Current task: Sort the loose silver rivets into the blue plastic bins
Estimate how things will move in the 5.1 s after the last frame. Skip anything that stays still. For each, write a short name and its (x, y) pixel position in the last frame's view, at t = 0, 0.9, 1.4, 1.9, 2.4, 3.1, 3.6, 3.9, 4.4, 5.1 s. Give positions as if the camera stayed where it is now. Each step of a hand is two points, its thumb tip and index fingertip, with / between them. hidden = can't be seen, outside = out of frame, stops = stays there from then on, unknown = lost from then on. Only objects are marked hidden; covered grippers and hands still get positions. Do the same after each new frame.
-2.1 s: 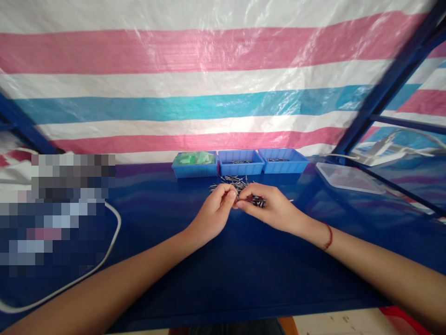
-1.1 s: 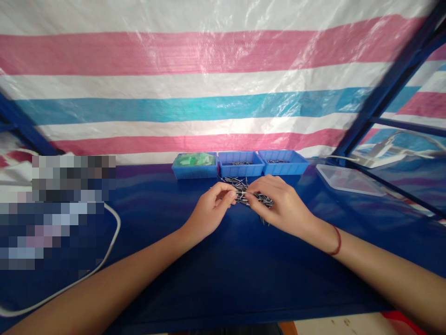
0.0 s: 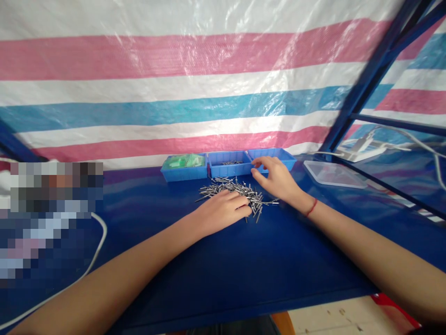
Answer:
left hand: (244, 213)/(245, 215) (232, 188)/(231, 188) (231, 187)/(232, 185) (230, 186)/(232, 182) (230, 203)/(243, 205) (248, 212)/(243, 206) (238, 208)/(234, 207) (239, 206)/(237, 208) (231, 189)/(233, 195) (231, 192)/(229, 192)
right hand: (254, 170)/(251, 166) (233, 195)/(232, 199) (231, 196)/(232, 202) (239, 180)/(241, 187) (272, 154)/(274, 153) (249, 174)/(246, 172) (248, 176)/(244, 176) (248, 177)/(243, 177) (234, 187)/(234, 190) (234, 186)/(235, 186)

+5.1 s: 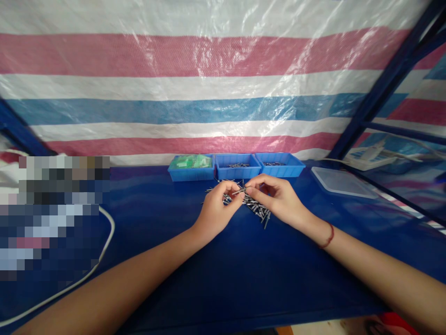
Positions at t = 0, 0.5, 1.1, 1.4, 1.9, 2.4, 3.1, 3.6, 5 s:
silver rivet: (240, 191) (258, 163) hidden hidden hidden hidden hidden hidden hidden
silver rivet: hidden hidden hidden hidden (242, 189) (243, 190) (253, 169) hidden hidden
left hand: (241, 195)/(240, 195) (244, 196)/(243, 187) (256, 220)/(258, 218) (252, 217)/(252, 219) (237, 192)/(241, 187) (244, 195)/(244, 195) (243, 197)/(241, 185) (257, 219)/(251, 214) (240, 191)/(242, 192)
right hand: (247, 190)/(246, 189) (261, 171)/(261, 175) (273, 163)/(272, 167) (266, 171)/(263, 171) (247, 195)/(246, 193) (246, 192)/(245, 193) (257, 176)/(255, 181) (279, 159)/(274, 168) (248, 188)/(246, 190)

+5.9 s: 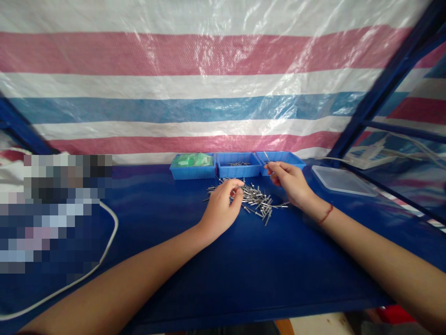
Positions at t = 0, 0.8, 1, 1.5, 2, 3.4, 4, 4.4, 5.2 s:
silver rivet: hidden hidden hidden hidden hidden (240, 239) (242, 218) (244, 205) (245, 188)
left hand: (240, 190)/(244, 186) (250, 209)/(256, 211) (252, 208)/(251, 206) (240, 206)/(236, 210) (237, 200)/(233, 203) (241, 190)/(241, 190) (245, 236)/(235, 239) (245, 196)/(242, 206) (244, 194)/(241, 197)
right hand: (268, 163)/(265, 170) (265, 165)/(260, 173) (256, 174)/(253, 181) (256, 181)/(252, 187) (253, 186)/(250, 192) (248, 193)/(243, 196) (283, 157)/(276, 166) (253, 188)/(249, 188) (251, 188)/(247, 190)

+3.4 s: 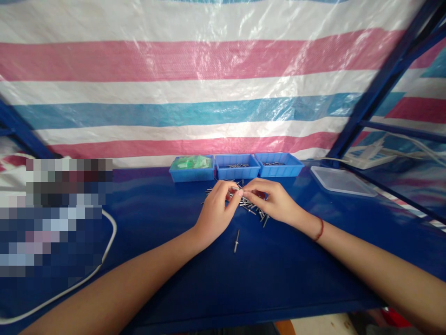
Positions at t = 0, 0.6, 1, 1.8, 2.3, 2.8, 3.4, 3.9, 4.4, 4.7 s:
silver rivet: (237, 241) (239, 219) (241, 207) (242, 190) (241, 181) hidden hidden hidden hidden hidden
left hand: (239, 192)/(238, 192) (243, 238)/(233, 240) (242, 198)/(239, 208) (241, 196)/(239, 198) (241, 197)/(238, 184) (253, 226)/(270, 222) (247, 212)/(244, 213) (238, 195)/(237, 196) (238, 193)/(238, 193) (235, 189)/(235, 190)
right hand: (245, 195)/(240, 198) (280, 159)/(274, 168) (250, 189)/(246, 190) (247, 190)/(244, 192) (249, 184)/(249, 191) (278, 163)/(277, 162) (264, 174)/(259, 173) (245, 198)/(242, 202) (243, 195)/(239, 197) (242, 195)/(240, 196)

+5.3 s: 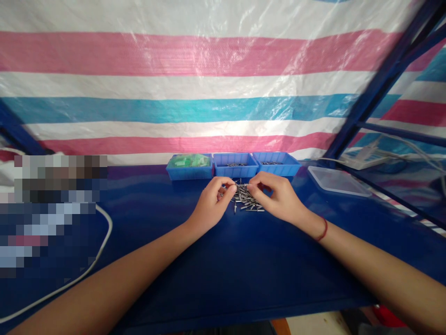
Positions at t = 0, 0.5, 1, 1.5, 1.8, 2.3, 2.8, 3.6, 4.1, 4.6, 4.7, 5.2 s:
silver rivet: hidden hidden hidden (237, 188) (241, 189) (251, 166) hidden hidden hidden hidden hidden hidden
silver rivet: hidden hidden hidden hidden hidden hidden hidden (255, 233) (255, 233) (252, 237) (253, 237) (240, 191)
left hand: (234, 187)/(234, 187) (244, 213)/(232, 212) (229, 191)/(228, 197) (233, 191)/(234, 194) (239, 195)/(239, 195) (244, 200)/(242, 189) (244, 208)/(243, 211) (235, 191)/(236, 192) (237, 191)/(236, 193) (255, 235)/(258, 231) (256, 234)/(257, 234) (239, 195)/(239, 196)
right hand: (249, 186)/(251, 194) (280, 158)/(280, 165) (251, 184)/(248, 181) (243, 189)/(243, 190) (245, 189)/(243, 189) (257, 172)/(256, 175) unknown

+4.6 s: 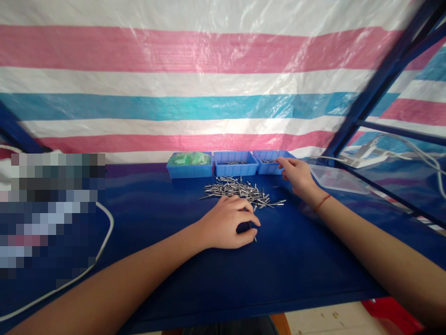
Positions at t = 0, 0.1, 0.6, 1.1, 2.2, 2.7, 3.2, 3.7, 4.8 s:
silver rivet: (254, 234) (255, 234) (242, 189) (240, 187) hidden hidden hidden hidden hidden
left hand: (257, 232)/(260, 228) (257, 231)/(258, 231) (241, 192)/(240, 194) (238, 188)/(237, 187) (254, 210)/(260, 203) (247, 207)/(249, 210) (235, 190)/(240, 186) (240, 192)/(241, 190) (245, 207)/(236, 204)
right hand: (277, 159)/(277, 165) (278, 158)/(277, 164) (245, 190)/(242, 193) (242, 193)/(239, 196) (276, 156)/(275, 162) (268, 165)/(265, 164) (247, 191)/(244, 190) (244, 189)/(244, 189) (278, 157)/(279, 164)

